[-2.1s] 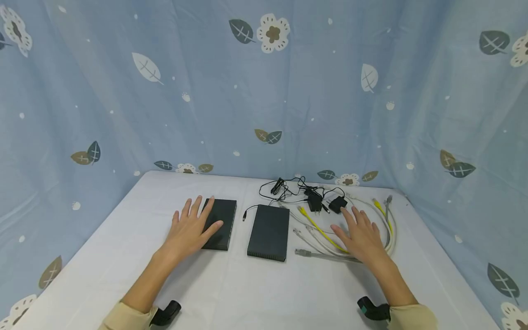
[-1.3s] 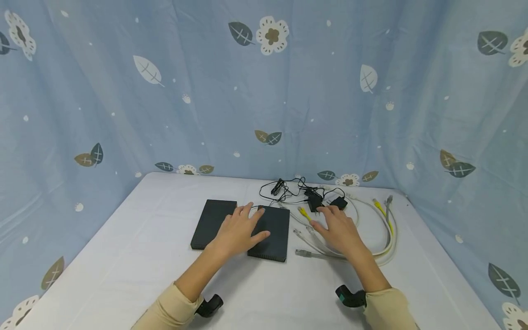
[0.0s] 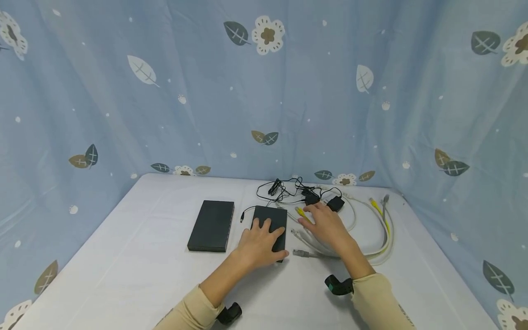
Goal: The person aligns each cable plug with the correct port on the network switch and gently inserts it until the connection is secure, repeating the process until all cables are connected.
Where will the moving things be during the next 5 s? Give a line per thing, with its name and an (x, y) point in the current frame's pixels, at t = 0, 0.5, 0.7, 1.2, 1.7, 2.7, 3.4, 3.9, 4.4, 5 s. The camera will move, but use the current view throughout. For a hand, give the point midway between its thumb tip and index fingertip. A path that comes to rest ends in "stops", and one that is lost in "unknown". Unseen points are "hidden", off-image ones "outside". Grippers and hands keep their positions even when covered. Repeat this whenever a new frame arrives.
left hand: (284, 242) (282, 246) (281, 248) (278, 251) (271, 248) (272, 244) (271, 243) (267, 244) (266, 247) (274, 243)
right hand: (301, 216) (309, 216) (312, 216) (325, 213) (328, 211) (322, 210) (328, 216) (332, 205) (331, 199) (321, 202)

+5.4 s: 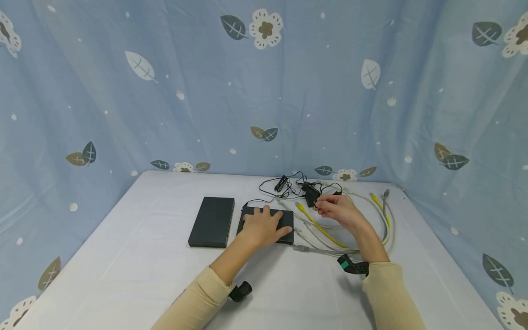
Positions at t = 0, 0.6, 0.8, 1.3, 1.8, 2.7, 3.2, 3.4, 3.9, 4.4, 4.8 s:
left hand: (285, 222) (290, 222) (291, 224) (288, 235) (280, 239) (275, 241) (280, 233) (282, 240) (274, 244) (275, 233) (273, 232)
right hand: (316, 203) (311, 203) (311, 202) (308, 204) (310, 201) (319, 188) (319, 186) (322, 185) (321, 188) stops

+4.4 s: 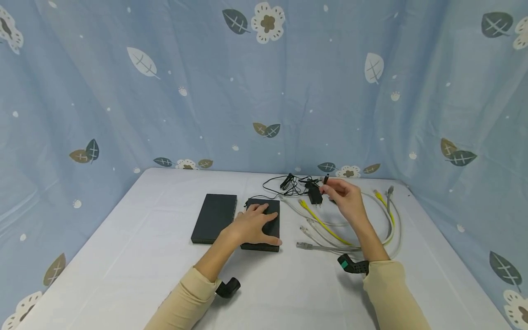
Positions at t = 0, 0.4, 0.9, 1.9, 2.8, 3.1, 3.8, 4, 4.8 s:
right hand: (324, 185) (322, 186) (318, 192) (302, 213) (296, 219) stops

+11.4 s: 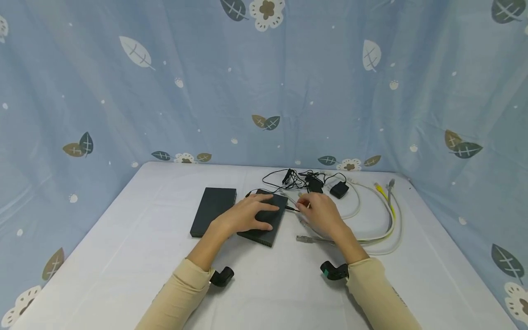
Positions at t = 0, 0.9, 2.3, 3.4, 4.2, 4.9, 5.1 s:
left hand: (273, 221) (277, 232) (267, 232) (267, 227) (264, 232) stops
right hand: (295, 208) (306, 208) (312, 206) (309, 217) (309, 243) (312, 239) (313, 236)

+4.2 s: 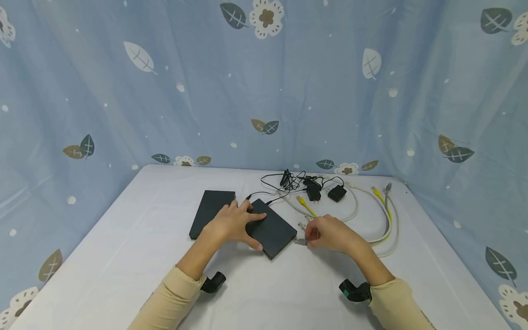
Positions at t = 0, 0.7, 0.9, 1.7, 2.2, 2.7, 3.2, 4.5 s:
left hand: (262, 234) (263, 234) (263, 234) (269, 225) (267, 225) stops
right hand: (307, 245) (310, 241) (311, 238) (314, 232) (313, 232) (313, 229) stops

